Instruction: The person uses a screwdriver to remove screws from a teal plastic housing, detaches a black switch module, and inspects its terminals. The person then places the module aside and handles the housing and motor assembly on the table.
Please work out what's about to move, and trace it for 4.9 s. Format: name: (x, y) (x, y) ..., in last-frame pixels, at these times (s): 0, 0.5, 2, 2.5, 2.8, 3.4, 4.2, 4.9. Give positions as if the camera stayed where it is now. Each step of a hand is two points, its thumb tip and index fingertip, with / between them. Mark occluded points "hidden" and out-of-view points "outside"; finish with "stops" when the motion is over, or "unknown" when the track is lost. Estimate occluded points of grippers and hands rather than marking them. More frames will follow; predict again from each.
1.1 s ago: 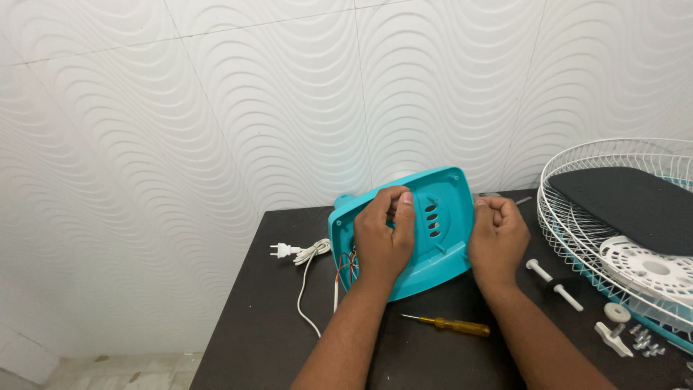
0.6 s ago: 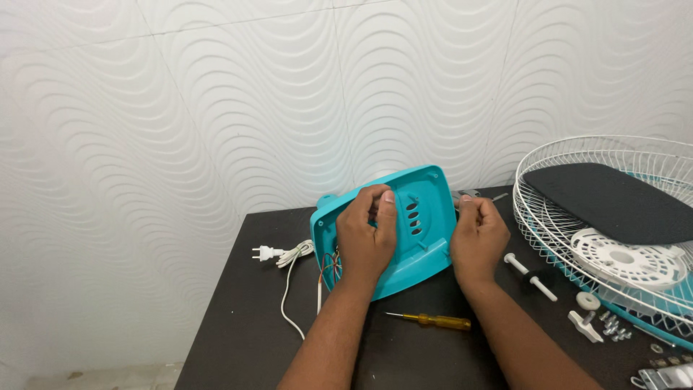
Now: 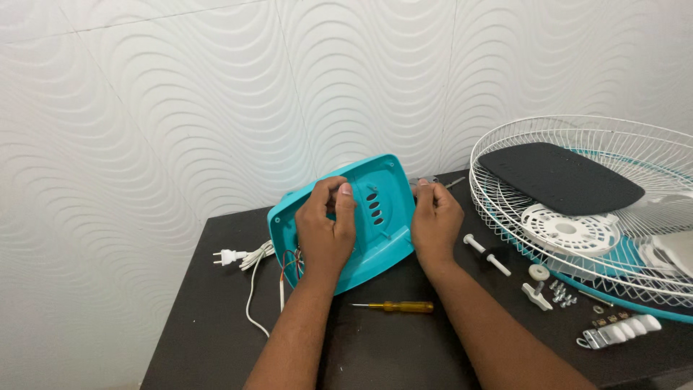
left hand: (345, 186)/(345, 183) (347, 187)/(348, 183) (328, 189)/(348, 189) (241, 190)/(261, 169) (186, 189)/(224, 183) (215, 198)/(247, 192) (216, 197)/(250, 192) (209, 202)/(246, 194)
right hand: (424, 182)/(413, 195) (425, 183)/(415, 193) (429, 181)/(415, 199) (427, 182)/(408, 200) (424, 185)/(402, 203) (432, 178)/(404, 199) (451, 172)/(413, 193) (436, 187)/(421, 196)

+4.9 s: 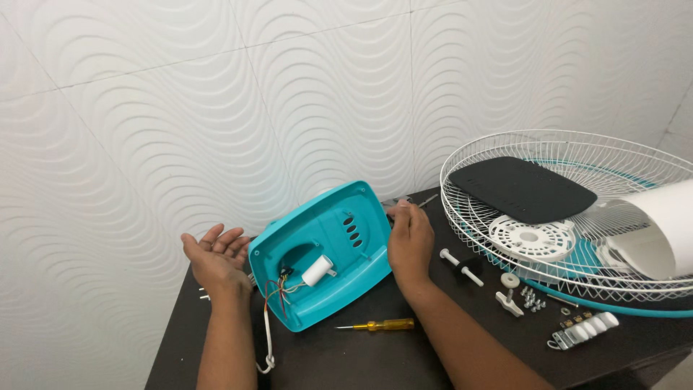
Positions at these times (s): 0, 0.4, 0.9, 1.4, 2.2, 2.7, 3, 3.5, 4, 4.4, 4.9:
teal plastic fan base housing: (323, 256) (323, 256) (323, 256) (317, 261) (295, 275) (295, 275) (295, 275) (295, 275) (290, 268) (263, 274) (206, 247)
grey and black fan motor assembly: (394, 208) (394, 208) (394, 208) (394, 208) (394, 208) (394, 208) (394, 208) (394, 208) (394, 208) (385, 221) (358, 230)
left hand: (183, 238)/(221, 226) (193, 214)/(226, 201) (254, 215)/(258, 211) (207, 206)/(219, 225) (208, 213)/(197, 211) (353, 236)/(348, 236) (536, 364)/(491, 321) (505, 344)/(426, 288) (378, 277)/(300, 255) (329, 314)/(270, 270) (214, 305)/(202, 275)
right hand: (403, 204)/(391, 213) (394, 205)/(385, 213) (394, 204)/(389, 214) (385, 203)/(377, 219) (424, 198)/(409, 202) (394, 204)/(385, 208) (392, 208)/(384, 213) (405, 204)/(406, 205) (378, 220)/(409, 197) (378, 212)/(407, 200) (355, 224)/(384, 210)

